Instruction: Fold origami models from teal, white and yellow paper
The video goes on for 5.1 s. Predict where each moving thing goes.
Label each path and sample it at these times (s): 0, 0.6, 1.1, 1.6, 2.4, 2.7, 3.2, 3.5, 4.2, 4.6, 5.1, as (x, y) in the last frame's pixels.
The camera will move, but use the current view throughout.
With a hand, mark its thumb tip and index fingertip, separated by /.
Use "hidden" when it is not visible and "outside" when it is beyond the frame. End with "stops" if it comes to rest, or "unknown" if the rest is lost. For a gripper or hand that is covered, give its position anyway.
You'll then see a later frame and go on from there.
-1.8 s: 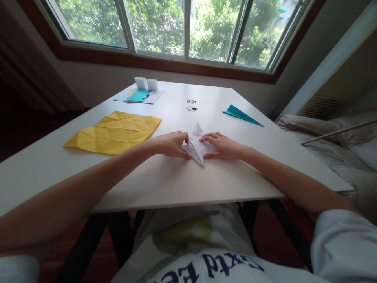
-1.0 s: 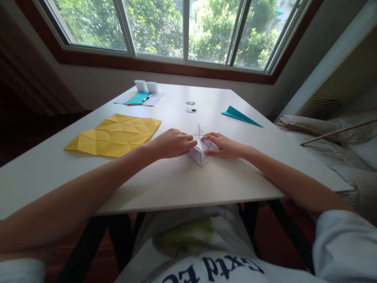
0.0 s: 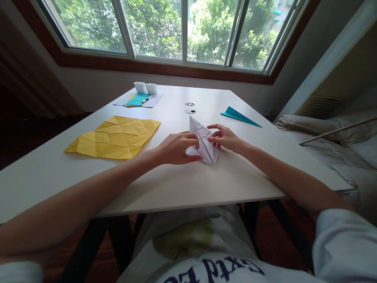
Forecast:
white folded origami paper: (203, 142) (196, 136) (192, 130) (192, 130) (205, 113) (197, 132) (197, 150) (200, 154) (198, 152) (197, 152) (201, 155)
left hand: (201, 156)/(197, 150) (199, 138)/(199, 136) (195, 131)/(192, 128) (195, 131)/(192, 127) (184, 131)/(184, 127) (172, 123)/(171, 117) (191, 147)/(195, 147) (194, 150)/(201, 147) (189, 151)/(195, 144) (189, 153)/(195, 148) (191, 156)/(199, 152)
right hand: (206, 139)/(207, 129) (205, 137)/(206, 125) (204, 139)/(199, 137) (203, 142)/(200, 137) (217, 124)/(220, 123) (214, 135)/(210, 136) (204, 161)/(202, 157) (205, 157)/(201, 151) (206, 151)/(202, 145) (209, 169)/(199, 153) (211, 170)/(203, 153)

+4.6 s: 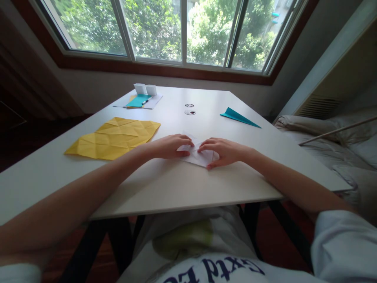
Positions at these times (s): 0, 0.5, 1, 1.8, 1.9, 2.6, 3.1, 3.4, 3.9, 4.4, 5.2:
left hand: (188, 154)/(195, 149) (190, 157)/(198, 153) (192, 156)/(198, 152) (193, 154)/(199, 150) (193, 154)/(199, 149) (186, 148)/(190, 145) (188, 156)/(190, 152) (190, 156)/(189, 147) (190, 156)/(187, 146) (190, 151)/(188, 145) (195, 156)/(191, 146)
right hand: (208, 170)/(198, 154) (211, 171)/(202, 154) (210, 170)/(201, 155) (207, 171)/(201, 160) (207, 172)/(200, 160) (204, 163)/(203, 158) (201, 158)/(206, 150) (201, 158)/(203, 151) (201, 156)/(205, 153) (203, 151)/(200, 149) (201, 147)/(204, 150)

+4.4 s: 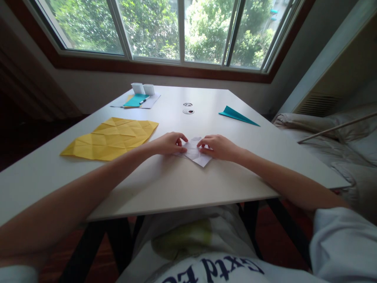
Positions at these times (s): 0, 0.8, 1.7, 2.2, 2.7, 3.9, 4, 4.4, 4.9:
white folded origami paper: (196, 150) (199, 154) (193, 156) (192, 156) (192, 156) (195, 146) stops
left hand: (188, 151)/(186, 144) (193, 156)/(190, 145) (190, 147)/(188, 145) (189, 145)/(182, 147) (191, 145)/(190, 140) (189, 139)/(187, 134) (189, 140)/(187, 134) (190, 140)/(186, 134) (185, 140)/(187, 134)
right hand: (201, 150)/(198, 148) (199, 147)/(202, 149) (196, 159)/(197, 147) (195, 160)/(196, 148) (196, 159)/(196, 147) (196, 156)/(199, 143) (196, 160)/(200, 145) (197, 163)/(200, 149) (205, 143)/(204, 126)

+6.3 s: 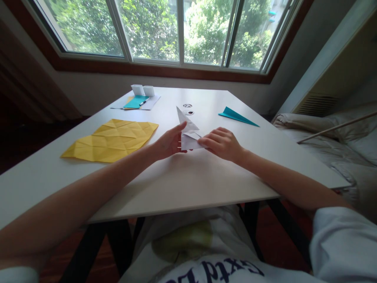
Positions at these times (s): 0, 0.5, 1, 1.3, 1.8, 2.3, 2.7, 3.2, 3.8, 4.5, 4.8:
white folded origami paper: (189, 133) (188, 133) (187, 132) (184, 129) (180, 126) (187, 128) (194, 126) (191, 137) (196, 148) stops
left hand: (188, 122)/(196, 136) (190, 139)/(192, 135) (189, 137)/(191, 132) (185, 134)/(186, 128) (182, 131)/(181, 126) (187, 132)/(187, 127) (181, 125)/(177, 126) (191, 138)/(190, 131) (193, 150)/(191, 141) (187, 145)/(189, 148) (187, 143)/(188, 143)
right hand: (201, 146)/(198, 145) (202, 146)/(201, 141) (204, 140)/(203, 134) (205, 135)/(203, 135) (204, 135)/(203, 132) (203, 137)/(202, 130) (214, 129)/(209, 126) (203, 152)/(196, 152) (207, 148)/(199, 147) (206, 144)/(204, 147) (206, 142)/(207, 145)

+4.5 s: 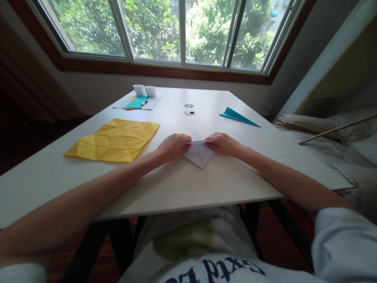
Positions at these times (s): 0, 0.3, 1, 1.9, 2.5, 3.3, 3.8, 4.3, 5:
white folded origami paper: (199, 149) (198, 147) (198, 146) (199, 149) (203, 154) (202, 152) (204, 144) (205, 145) (208, 145)
left hand: (188, 145)/(190, 148) (188, 142)/(189, 143) (190, 141)/(184, 143) (196, 139)/(194, 142) (198, 142)/(196, 141) (199, 141)/(195, 140) (206, 164)/(210, 160) (209, 171)/(215, 167) (210, 170)/(216, 169)
right hand: (208, 144)/(205, 147) (208, 142)/(208, 145) (205, 144)/(206, 138) (205, 139)/(200, 135) (205, 143)/(204, 144) (207, 141)/(210, 144) (210, 140)/(212, 142) (206, 137)/(207, 116) (207, 134)/(206, 132)

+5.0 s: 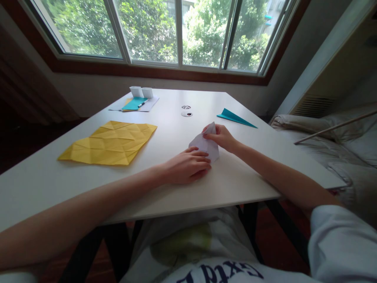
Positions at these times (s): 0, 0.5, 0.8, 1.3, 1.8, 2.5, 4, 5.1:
white folded origami paper: (205, 147) (204, 152) (203, 155) (198, 153) (198, 152) (199, 151) (199, 155) (200, 158)
left hand: (207, 172)/(213, 171) (198, 147)/(193, 138) (199, 145)/(194, 149) (190, 145)/(188, 149) (191, 147)/(184, 147) (195, 145)/(196, 144) (200, 144)/(197, 138) (201, 151)/(197, 143)
right hand: (204, 136)/(203, 133) (201, 139)/(202, 137) (197, 142)/(200, 140) (207, 148)/(207, 146) (205, 150)/(203, 147) (202, 149)/(205, 149) (199, 146)/(197, 144) (200, 143)/(198, 141)

